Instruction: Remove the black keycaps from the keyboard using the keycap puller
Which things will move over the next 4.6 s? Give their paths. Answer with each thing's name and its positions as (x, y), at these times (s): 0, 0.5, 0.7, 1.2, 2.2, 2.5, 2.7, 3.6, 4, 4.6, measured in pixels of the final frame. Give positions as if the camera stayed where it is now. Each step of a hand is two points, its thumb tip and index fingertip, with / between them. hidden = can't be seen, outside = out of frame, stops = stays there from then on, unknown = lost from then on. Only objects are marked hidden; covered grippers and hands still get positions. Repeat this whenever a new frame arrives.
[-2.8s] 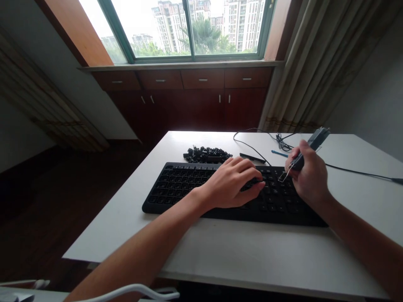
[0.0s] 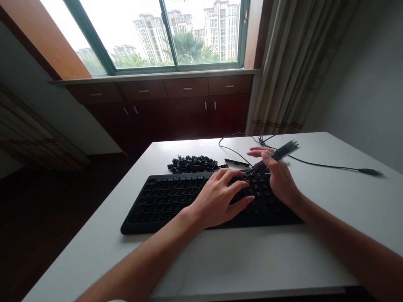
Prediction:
dark keycap puller with wire loop and brush end: (271, 159) (256, 148) (260, 151) (268, 152) (266, 155) (266, 154) (266, 154) (270, 155) (270, 154) (267, 157)
left hand: (252, 199)/(251, 187) (250, 195)/(248, 179) (250, 196)/(248, 181) (249, 197)/(246, 183) (243, 196)/(243, 190) (242, 195)/(243, 190) (241, 195)/(243, 191) (240, 196)/(244, 193) (241, 198)/(245, 196) (240, 198)/(244, 196)
right hand: (266, 152)/(249, 155) (249, 140)/(243, 158) (250, 146)/(244, 162) (259, 147)/(254, 159) (255, 153)/(252, 167) (254, 155)/(252, 167) (254, 155)/(252, 167) (256, 154)/(255, 164) (256, 154)/(254, 164) (254, 158)/(254, 169)

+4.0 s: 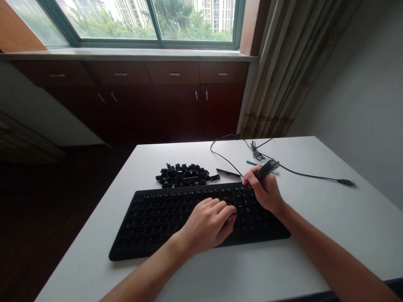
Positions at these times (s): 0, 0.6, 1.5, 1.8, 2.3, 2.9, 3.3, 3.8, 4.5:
dark keycap puller with wire loop and brush end: (261, 174) (259, 177) (245, 176) (243, 173) (251, 181) (268, 176) (265, 171) (264, 170) (262, 172)
black keycap: hidden hidden hidden hidden hidden hidden (222, 197) (217, 183) (213, 178)
left hand: (232, 217)/(235, 214) (231, 217)/(235, 214) (233, 205)/(236, 202) (241, 204)/(233, 193) (245, 206)/(247, 181) (240, 201)/(243, 195) (231, 207)/(234, 191) (222, 185)/(226, 187) (214, 179)/(219, 182)
right hand: (248, 174)/(246, 182) (246, 177)/(245, 187) (235, 180)/(232, 180) (232, 169)/(238, 183) (238, 175)/(243, 192) (258, 164)/(261, 184) (255, 162)/(259, 180) (252, 163)/(256, 181) (249, 164)/(255, 180)

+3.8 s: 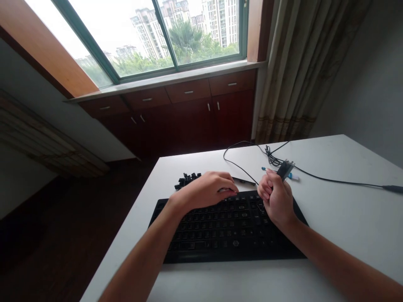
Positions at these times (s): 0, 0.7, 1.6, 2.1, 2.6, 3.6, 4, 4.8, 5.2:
dark keycap puller with wire loop and brush end: (280, 177) (277, 179) (285, 178) (280, 178) (285, 189) (288, 184) (288, 181) (271, 182) (269, 186)
black keycap: hidden hidden hidden hidden hidden (254, 202) (233, 185) (237, 186) (237, 186)
left hand: (236, 193)/(241, 195) (228, 187)/(234, 190) (266, 211)/(266, 194) (266, 210)/(266, 195) (264, 211)/(266, 193) (253, 203)/(256, 206) (232, 185)/(237, 187) (263, 223)/(260, 208) (262, 223)/(257, 211)
right hand: (266, 170)/(272, 188) (262, 171)/(271, 188) (271, 170)/(280, 187) (263, 171)/(274, 189) (265, 180)/(276, 201) (271, 175)/(282, 192) (272, 172)/(282, 190) (256, 178)/(260, 195) (257, 181)/(257, 188)

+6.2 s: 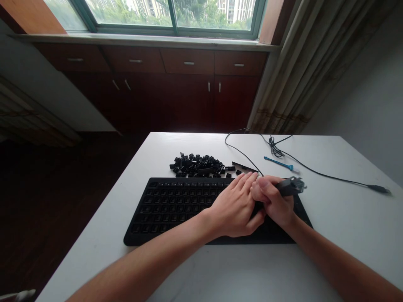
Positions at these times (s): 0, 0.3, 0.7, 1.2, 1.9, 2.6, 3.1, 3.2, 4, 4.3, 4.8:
dark keycap puller with wire loop and brush end: (281, 190) (293, 192) (299, 193) (305, 180) (297, 170) (295, 171) (288, 179) (284, 169) (289, 183) (299, 184) (303, 185)
black keycap: hidden hidden hidden (259, 202) (228, 168) hidden hidden hidden hidden hidden hidden
left hand: (267, 213)/(266, 183) (268, 212)/(266, 185) (269, 214)/(265, 184) (268, 209)/(260, 201) (232, 169)/(232, 168) (264, 204)/(267, 196) (264, 205)/(265, 198) (264, 204)/(266, 193) (269, 208)/(268, 185) (272, 209)/(270, 186) (271, 206)/(271, 185)
right hand: (261, 177)/(270, 202) (271, 176)/(277, 201) (280, 177)/(286, 202) (288, 166)/(296, 189) (284, 159)/(288, 176) (280, 161)/(287, 179) (268, 169)/(279, 188) (266, 169)/(278, 185) (269, 174)/(281, 194) (280, 176)/(290, 195) (287, 178)/(296, 196)

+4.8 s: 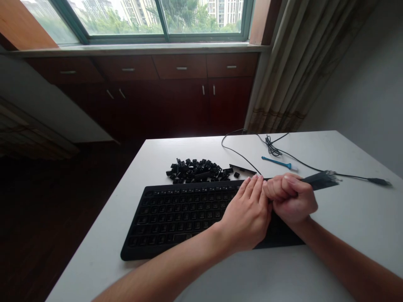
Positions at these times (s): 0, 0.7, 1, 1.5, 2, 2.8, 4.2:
dark keycap puller with wire loop and brush end: (302, 185) (313, 175) (314, 173) (291, 168) (288, 164) (302, 177) (310, 197)
black keycap: hidden hidden (262, 205) (230, 174) (234, 175) stops
left hand: (272, 209)/(271, 186) (270, 206)/(267, 202) (263, 206)/(264, 206) (235, 175)/(236, 175) (272, 218)/(270, 209) (268, 216)/(272, 207) (284, 225)/(277, 192)
right hand: (285, 179)/(295, 197) (295, 168)/(304, 187) (295, 167)/(305, 184) (273, 161)/(287, 179) (275, 152)/(281, 173) (282, 173)/(296, 193) (287, 184)/(299, 210)

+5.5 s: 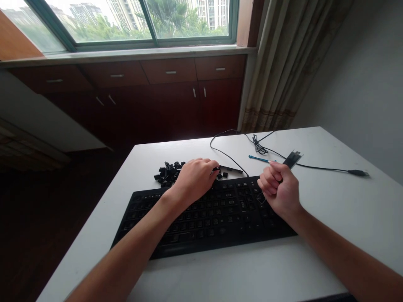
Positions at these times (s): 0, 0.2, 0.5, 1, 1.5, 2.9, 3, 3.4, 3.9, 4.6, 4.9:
dark keycap puller with wire loop and brush end: (283, 170) (276, 173) (273, 177) (293, 199) (310, 228) (309, 251) (307, 255) (316, 259) (311, 244) (291, 239) (313, 246)
black keycap: hidden hidden hidden hidden hidden hidden hidden (264, 227) (247, 206) (214, 174) hidden
left hand: (218, 170)/(218, 168) (225, 174)/(225, 171) (246, 221)/(247, 204) (248, 243)/(262, 233) (251, 242)/(260, 231) (266, 241)/(272, 210) (266, 241)/(272, 212) (268, 234)/(264, 224) (245, 208)/(248, 204) (215, 175)/(218, 175) (233, 194)/(243, 193)
right hand: (269, 163)/(281, 180) (261, 167)/(274, 183) (263, 170)/(266, 181) (276, 189)/(286, 212) (296, 207)/(299, 235) (294, 213)/(287, 245) (291, 214)/(286, 246) (303, 229)/(298, 255) (338, 237)/(298, 227) (308, 236)/(269, 230) (347, 244)/(297, 239)

